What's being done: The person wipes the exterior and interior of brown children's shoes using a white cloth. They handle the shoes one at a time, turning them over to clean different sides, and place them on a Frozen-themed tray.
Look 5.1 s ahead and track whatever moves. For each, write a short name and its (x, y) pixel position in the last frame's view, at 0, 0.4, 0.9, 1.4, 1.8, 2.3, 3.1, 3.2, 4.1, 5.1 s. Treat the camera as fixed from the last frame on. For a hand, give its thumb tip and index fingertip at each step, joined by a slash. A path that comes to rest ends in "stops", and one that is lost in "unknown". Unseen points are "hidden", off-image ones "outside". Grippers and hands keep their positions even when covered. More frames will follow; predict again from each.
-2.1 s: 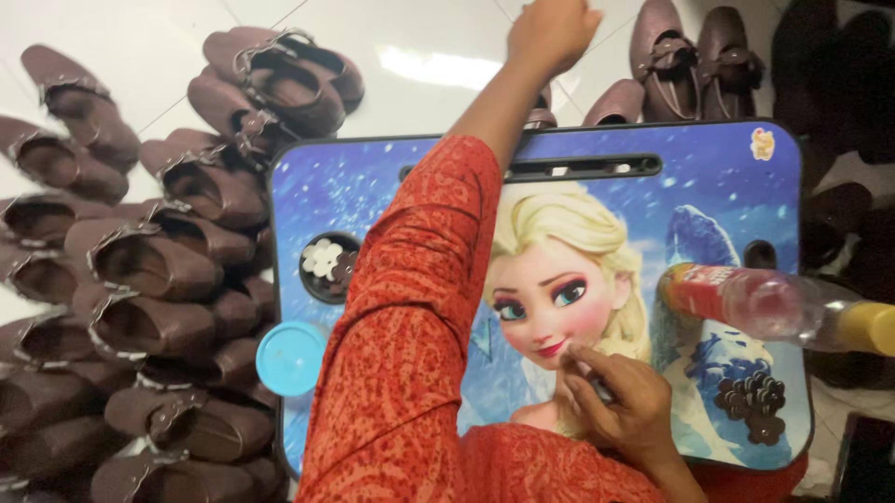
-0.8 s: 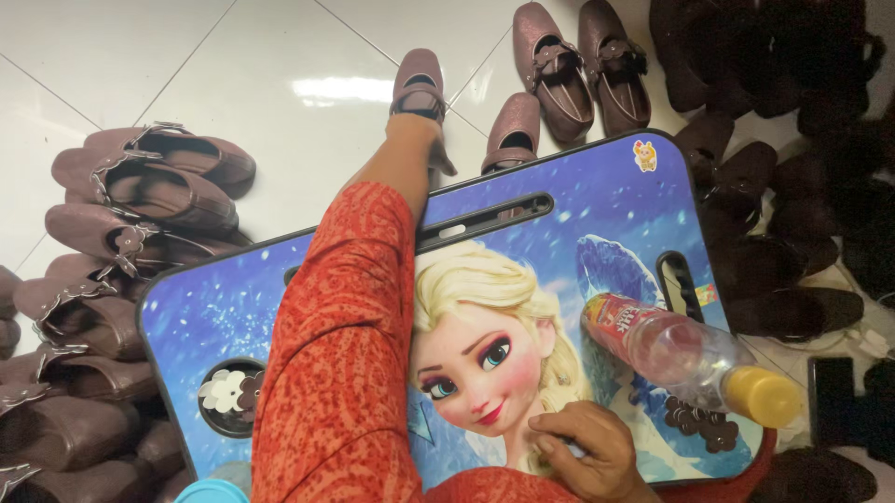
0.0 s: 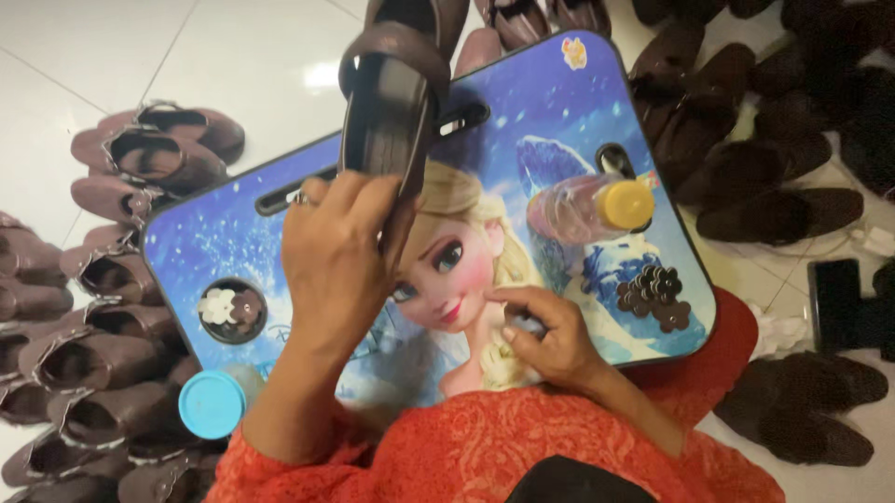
brown strap shoe: (396, 77) (414, 261) (431, 269) (419, 268) (410, 265) (418, 263) (408, 262) (405, 272) (458, 288) (414, 285)
small white cloth: (526, 323) (540, 348) (510, 335) (510, 337) (466, 328) (414, 324) (487, 320) (498, 309) (504, 298) (651, 254)
left hand: (411, 202)/(396, 193) (391, 381)/(396, 355) (448, 353)/(421, 326) (376, 305)/(378, 317) (368, 301)/(380, 308) (395, 305)/(391, 311) (412, 328)/(390, 341) (417, 344)/(392, 348) (392, 383)/(371, 359) (392, 369)/(332, 331)
right hand: (509, 329)/(495, 295) (541, 334)/(528, 296) (506, 327)/(512, 297) (508, 313)/(506, 301) (476, 322)/(472, 307) (422, 336)/(411, 324) (491, 300)/(484, 291) (501, 293)/(497, 279) (497, 295)/(510, 281) (686, 246)/(687, 231)

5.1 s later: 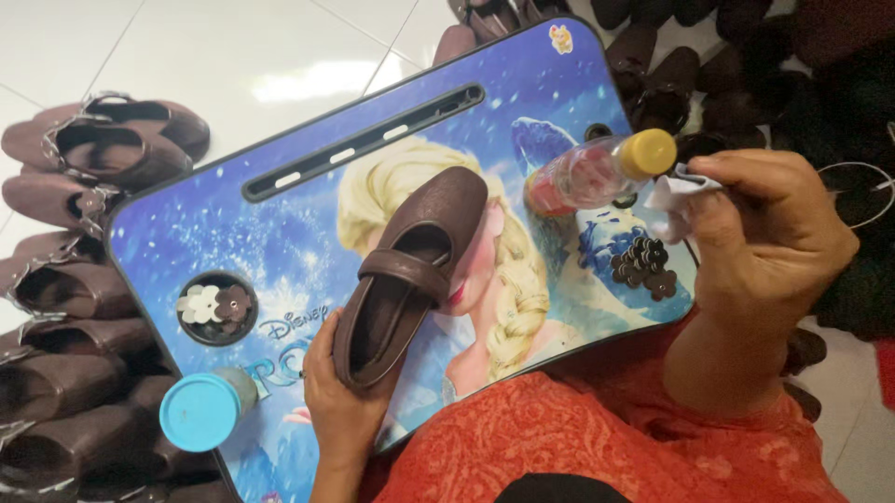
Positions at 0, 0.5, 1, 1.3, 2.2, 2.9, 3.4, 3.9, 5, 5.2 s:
small white cloth: (675, 196) (662, 192) (667, 188) (688, 162) hidden hidden hidden hidden hidden (425, 304)
plastic bottle with red label and yellow cap: (594, 173) (594, 173) (594, 173) (594, 173) hidden (635, 141) (624, 148) (630, 142) stops
left hand: (397, 355)/(334, 317) (396, 355)/(328, 317) (393, 356)/(325, 317) (393, 356)/(326, 317) (421, 354)/(319, 313) (429, 360)/(315, 313) (427, 361)/(319, 315) (428, 356)/(326, 310) (427, 360)/(343, 312) (361, 368)/(338, 322)
right hand: (708, 183)/(709, 169) (712, 177)/(694, 177) (701, 172)/(725, 151) (675, 160)/(705, 137) unknown

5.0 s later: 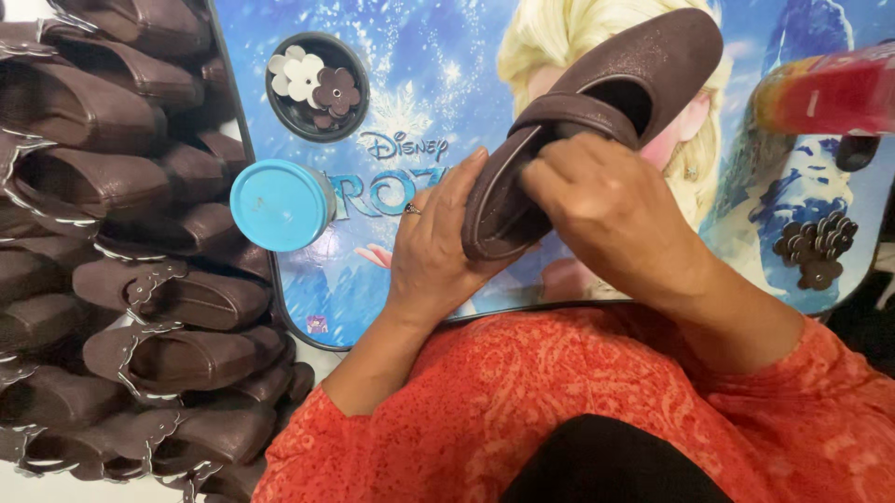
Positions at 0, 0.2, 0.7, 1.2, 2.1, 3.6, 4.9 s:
brown strap shoe: (585, 122) (556, 138) (555, 134) (552, 138) (578, 154) (572, 215) (584, 209)
small white cloth: hidden (619, 186) (692, 160) (657, 196) (529, 278) hidden (724, 179)
left hand: (532, 250)/(473, 157) (479, 230)/(449, 166) (436, 190)/(452, 166) (439, 194)/(454, 171) (489, 227)/(464, 168) (461, 221)/(485, 140) (458, 205)/(485, 126)
right hand: (547, 199)/(537, 188) (722, 180)/(738, 156) (694, 149)/(700, 149) (637, 140)/(645, 123) (550, 286)/(546, 275) (620, 201)/(614, 182) (687, 199)/(682, 182)

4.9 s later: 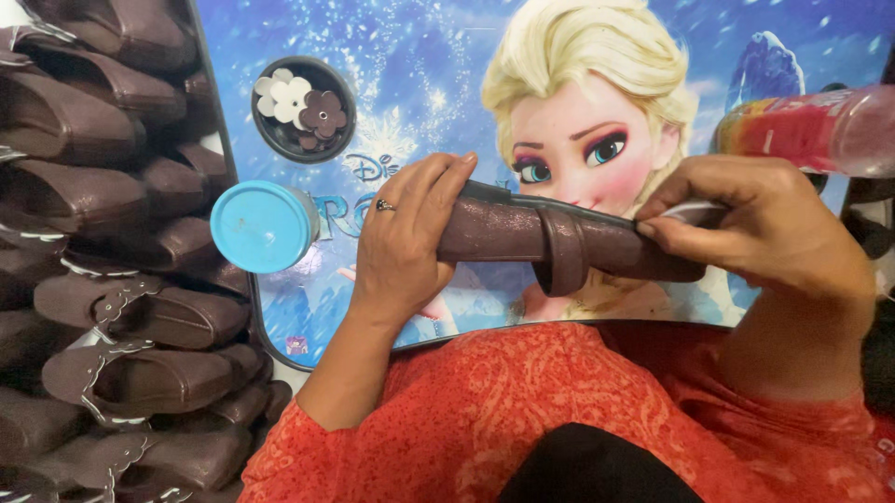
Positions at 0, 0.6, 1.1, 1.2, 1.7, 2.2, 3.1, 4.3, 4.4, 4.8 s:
brown strap shoe: (559, 238) (538, 239) (527, 223) (528, 225) (522, 216) (531, 181) (452, 190) (453, 209) stops
small white cloth: (688, 212) outside outside outside outside (752, 252) (786, 208) (570, 270) (556, 274) (564, 295)
plastic bottle with red label and yellow cap: (825, 131) (825, 131) (825, 131) (825, 131) (818, 169) (710, 198) (729, 152) (777, 103) stops
left hand: (439, 229)/(466, 157) (449, 236)/(445, 166) (432, 229)/(439, 178) (433, 232)/(438, 180) (447, 244)/(447, 218) (515, 252)/(498, 198) (446, 241)/(451, 234) (486, 255)/(480, 246) stops
right hand: (655, 230)/(651, 213) outside outside outside outside (849, 229)/(835, 209) (795, 207)/(840, 203) (554, 295)/(556, 274) (549, 271)/(554, 252) (558, 297)/(561, 277)

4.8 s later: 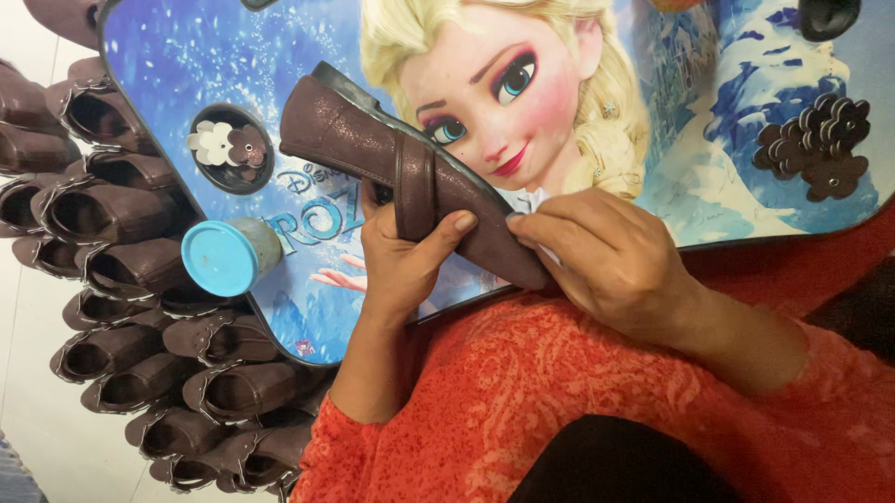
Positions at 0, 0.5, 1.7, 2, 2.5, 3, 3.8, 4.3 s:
brown strap shoe: (417, 177) (409, 176) (414, 185) (428, 175) (424, 163) (427, 160) stops
small white cloth: (538, 240) (562, 253) (513, 228) (513, 123) (484, 99) (479, 88) (475, 84) (475, 63)
left hand: (468, 219)/(461, 208) (461, 219)/(449, 211) (401, 183)/(427, 190) (413, 158)/(437, 162) (413, 138)/(433, 139) (417, 134)/(438, 135) stops
right hand: (538, 245)/(523, 221) (558, 285)/(555, 270) (490, 233)/(474, 213) (491, 128)/(484, 108) (464, 113)/(457, 106) (459, 110)/(450, 92) (449, 106)/(445, 89) (446, 96)/(453, 84)

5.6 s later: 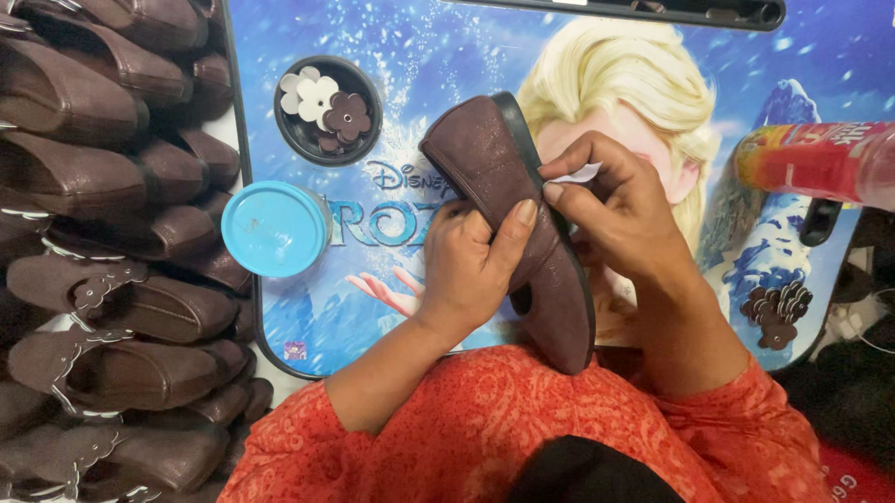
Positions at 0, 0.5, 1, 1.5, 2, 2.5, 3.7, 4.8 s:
small white cloth: (576, 175) (577, 182) (598, 194) (574, 179) (605, 343) (625, 261) (613, 309) (604, 348)
left hand: (531, 211)/(530, 218) (529, 211)/(530, 215) (530, 210)/(532, 214) (528, 211)/(531, 211) (526, 215)/(524, 220) (522, 216)/(522, 219) (465, 148)/(496, 178) (549, 278)/(535, 232)
right hand: (555, 193)/(554, 178) (562, 203)/(553, 180) (595, 204)/(582, 186) (556, 196)/(563, 182) (616, 352)/(639, 334) (596, 282)/(602, 274) (588, 318)/(588, 310) (594, 342)/(596, 332)

